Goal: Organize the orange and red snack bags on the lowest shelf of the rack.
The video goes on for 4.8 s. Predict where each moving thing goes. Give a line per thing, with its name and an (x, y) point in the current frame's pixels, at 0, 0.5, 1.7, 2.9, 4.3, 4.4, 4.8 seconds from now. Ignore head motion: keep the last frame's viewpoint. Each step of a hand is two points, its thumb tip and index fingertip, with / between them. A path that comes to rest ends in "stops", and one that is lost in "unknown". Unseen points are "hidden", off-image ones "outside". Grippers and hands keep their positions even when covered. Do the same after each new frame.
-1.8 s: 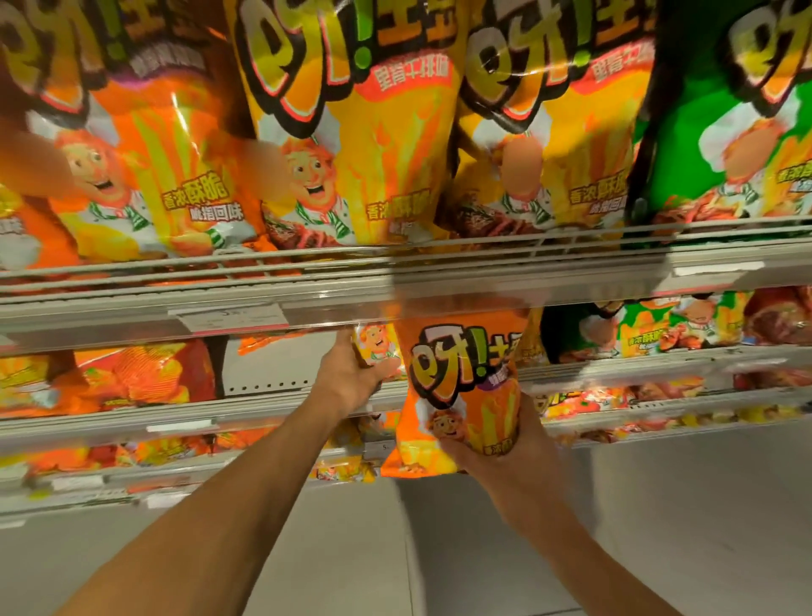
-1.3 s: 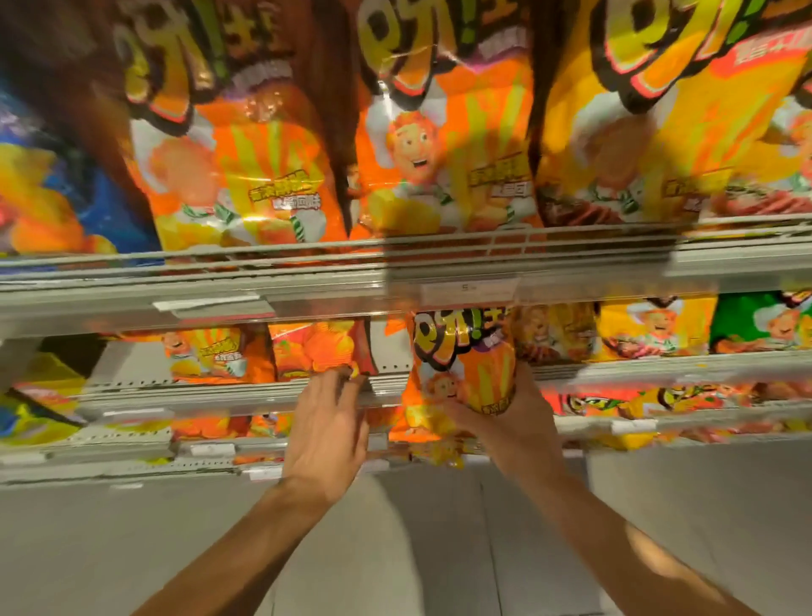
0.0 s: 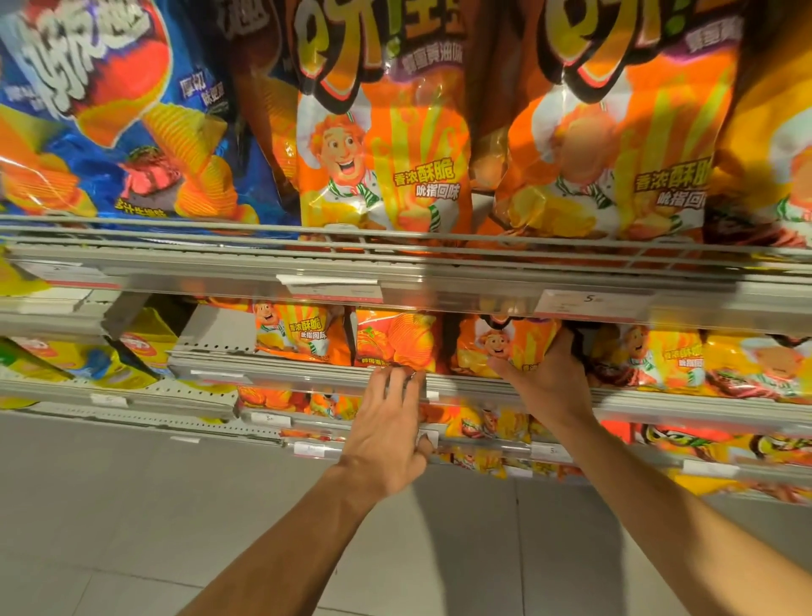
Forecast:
red ridged chip bag: (396, 338) (396, 338) (379, 334) (438, 390) (274, 326) (274, 327) (285, 317)
orange potato stick bag: (302, 331) (302, 331) (284, 327) (375, 335) (393, 333) stops
left hand: (430, 435)/(421, 367) (374, 399)/(388, 366) (294, 320)/(267, 301) (381, 360)/(374, 326) (234, 391)/(225, 339) (237, 392)/(225, 339) (247, 386)/(223, 342)
right hand: (488, 358)/(542, 333) (433, 362)/(458, 339) (366, 323)/(399, 304) (409, 443)/(454, 401) (253, 334)/(317, 328) (254, 336)/(317, 328) (289, 373)/(333, 334)

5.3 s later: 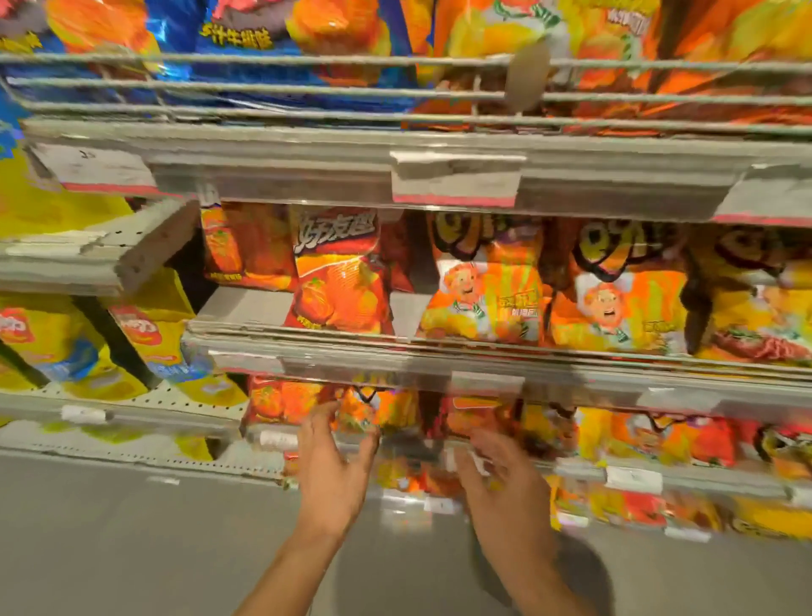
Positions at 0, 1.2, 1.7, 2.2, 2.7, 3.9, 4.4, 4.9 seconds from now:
orange potato stick bag: (377, 409) (388, 404) (387, 399) (378, 408) (345, 436) (465, 406) (476, 413) (476, 413)
red ridged chip bag: (476, 417) (476, 398) (474, 395) (468, 400) (456, 447) (534, 473) (396, 422) (381, 389)
left hand: (374, 430)/(344, 404) (400, 421)/(349, 374) (399, 416)/(365, 384) (396, 420)/(336, 377) (360, 454)/(316, 416) (481, 443)/(467, 418) (362, 484)/(344, 438) (362, 474)/(346, 425)
right hand: (456, 455)/(464, 438) (457, 416)/(525, 381) (455, 407)/(497, 386) (452, 408)/(494, 394) (445, 462)/(460, 453) (510, 498)/(564, 467) (374, 434)/(433, 407) (356, 393)/(415, 382)

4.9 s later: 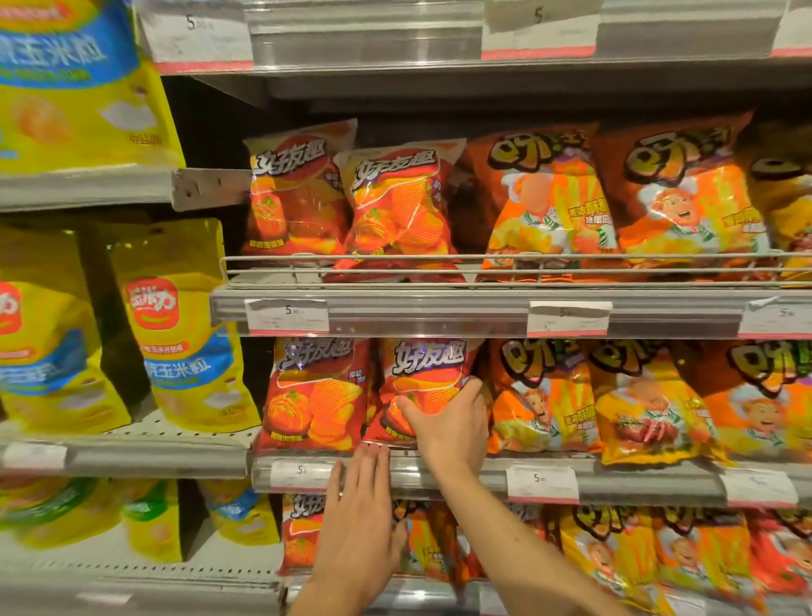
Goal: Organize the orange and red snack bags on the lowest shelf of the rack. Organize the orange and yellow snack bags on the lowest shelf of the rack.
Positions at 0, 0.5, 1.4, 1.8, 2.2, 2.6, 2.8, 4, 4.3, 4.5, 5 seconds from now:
orange potato stick bag: (543, 396) (543, 396) (574, 395) (547, 391) (549, 390) (555, 392) (569, 389) (653, 393) stops
yellow potato stick bag: (650, 403) (650, 403) (626, 395) (616, 394) (630, 399) (670, 421) (723, 466) (637, 430) (556, 399) (534, 387) (524, 389)
left hand: (409, 507)/(385, 438) (427, 512)/(398, 461) (585, 412)/(547, 397) (570, 407)/(493, 388) (568, 409)/(497, 389) (569, 406)/(502, 394) (586, 408)/(522, 395) (569, 498)/(550, 463) (579, 550)/(535, 491) (577, 566)/(533, 486) (570, 552)/(535, 506)
right hand: (398, 393)/(464, 382) (411, 430)/(479, 382) (644, 391)/(676, 377) (620, 402)/(649, 394) (633, 402)/(676, 380) (689, 440)/(708, 395) (748, 492)/(773, 431) (649, 455)/(666, 395) (547, 398)/(592, 367) (529, 379)/(584, 363) (504, 401)/(560, 375)

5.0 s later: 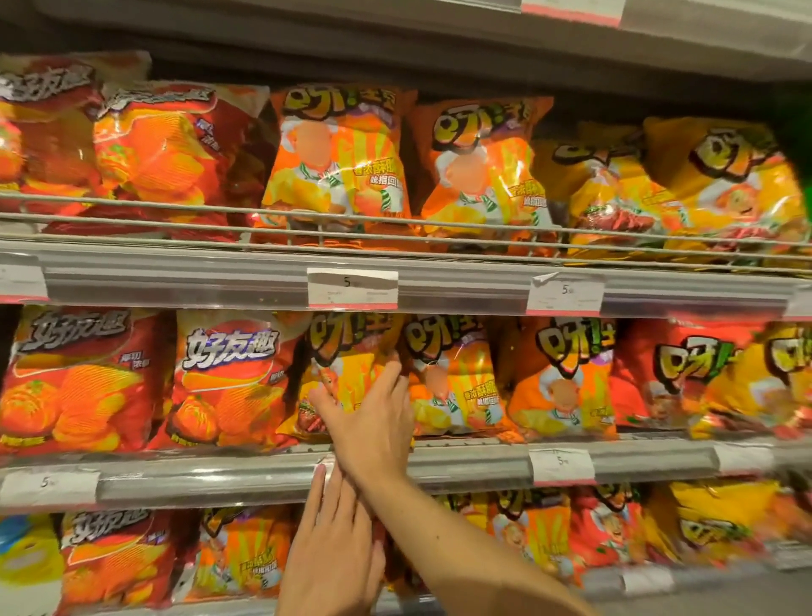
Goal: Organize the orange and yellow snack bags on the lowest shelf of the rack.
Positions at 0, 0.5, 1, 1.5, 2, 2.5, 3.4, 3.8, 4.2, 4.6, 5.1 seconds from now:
orange potato stick bag: (565, 378) (565, 378) (565, 378) (567, 376) (561, 371) (553, 374) (551, 375) (560, 373) (588, 370) (582, 373) (564, 375)
red tomato potato stick bag: (679, 375) (679, 375) (679, 375) (663, 370) (665, 361) (673, 365) (708, 400) (699, 418) (731, 435) (732, 428) (696, 410)
left hand: (373, 550)/(353, 503) (450, 530)/(426, 467) (592, 435)/(559, 391) (624, 398)/(525, 364) (618, 396)/(534, 375) (604, 389)/(534, 383) (603, 388)/(524, 380) (619, 383)/(528, 373) (651, 387)/(567, 373) (635, 384)/(552, 377) (616, 392)/(533, 377)
right hand: (314, 387)/(387, 359) (439, 425)/(455, 374) (679, 408)/(723, 385) (637, 397)/(692, 358) (652, 370)/(686, 359) (671, 359)/(688, 352) (707, 399)/(729, 380) (706, 427)/(708, 397) (747, 439)/(733, 401) (748, 435)/(733, 401) (694, 418)/(702, 395)

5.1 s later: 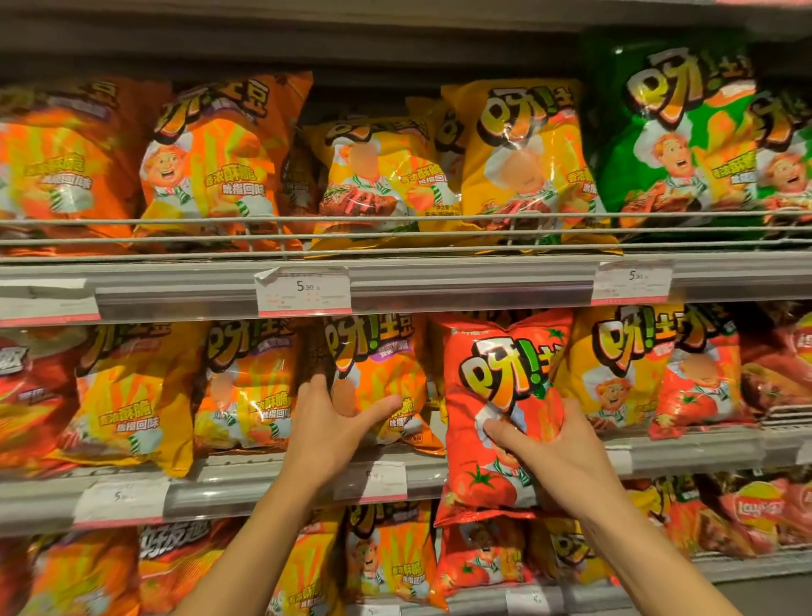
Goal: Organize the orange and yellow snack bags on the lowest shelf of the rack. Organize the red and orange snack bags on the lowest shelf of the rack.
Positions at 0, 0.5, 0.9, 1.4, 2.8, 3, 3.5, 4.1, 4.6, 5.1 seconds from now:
orange potato stick bag: (381, 378) (357, 384) stops
red tomato potato stick bag: (504, 413) (556, 443) (714, 478) (764, 459) (631, 368) (606, 358) (613, 367) (618, 361) stops
yellow potato stick bag: (618, 366) (618, 366) (605, 356) (623, 358) (496, 373) (495, 374) (515, 370) stops
left hand: (401, 396)/(346, 382) (451, 396)/(448, 387) (602, 406)/(542, 366) (648, 404)/(569, 375) (506, 399)/(454, 378) (502, 400)/(453, 378) (520, 401)/(500, 376) (603, 446)/(574, 410) (799, 395)/(719, 342) (735, 374)/(630, 352)
right hand: (482, 423)/(526, 394) (551, 467)/(568, 423) (675, 511)/(718, 466) (751, 481)/(769, 453) (614, 351)/(649, 335) (596, 342)/(635, 324) (593, 366)/(632, 358) (673, 365)/(675, 340) outside outside/(810, 363)

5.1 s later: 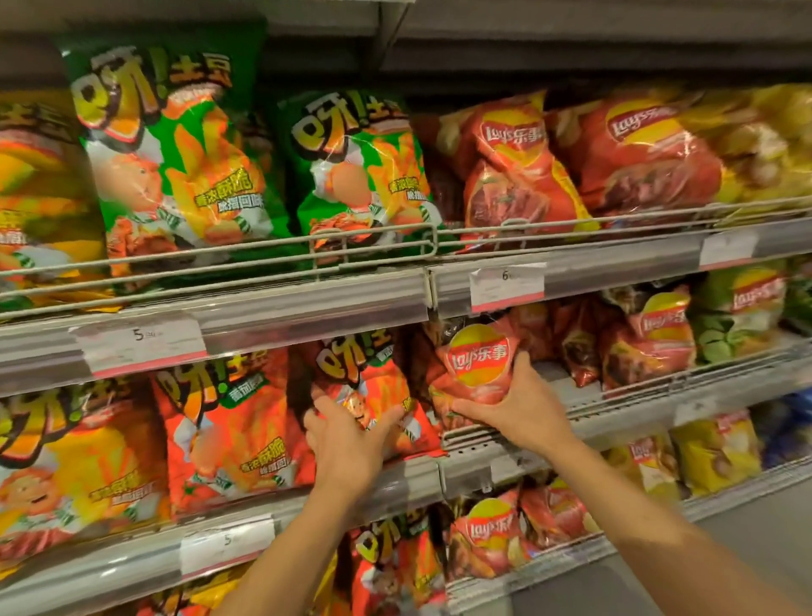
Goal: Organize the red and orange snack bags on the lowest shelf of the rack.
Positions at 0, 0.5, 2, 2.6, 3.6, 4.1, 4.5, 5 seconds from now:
yellow potato stick bag: (250, 614) (250, 614) (283, 589) (292, 588) (376, 558) (373, 568) stops
red tomato potato stick bag: (397, 561) (397, 561) (398, 555) (426, 583) outside (295, 609) (316, 575) (314, 580)
left hand: (399, 403)/(311, 391) (374, 527)/(371, 492) (306, 613)/(267, 581) (313, 601)/(281, 570) (372, 602)/(357, 566) outside outside outside
right hand: (451, 404)/(498, 372) (489, 431)/(515, 413) (360, 581)/(409, 538) outside/(426, 587) outside outside/(308, 601) (257, 607)/(310, 574) outside/(297, 577)

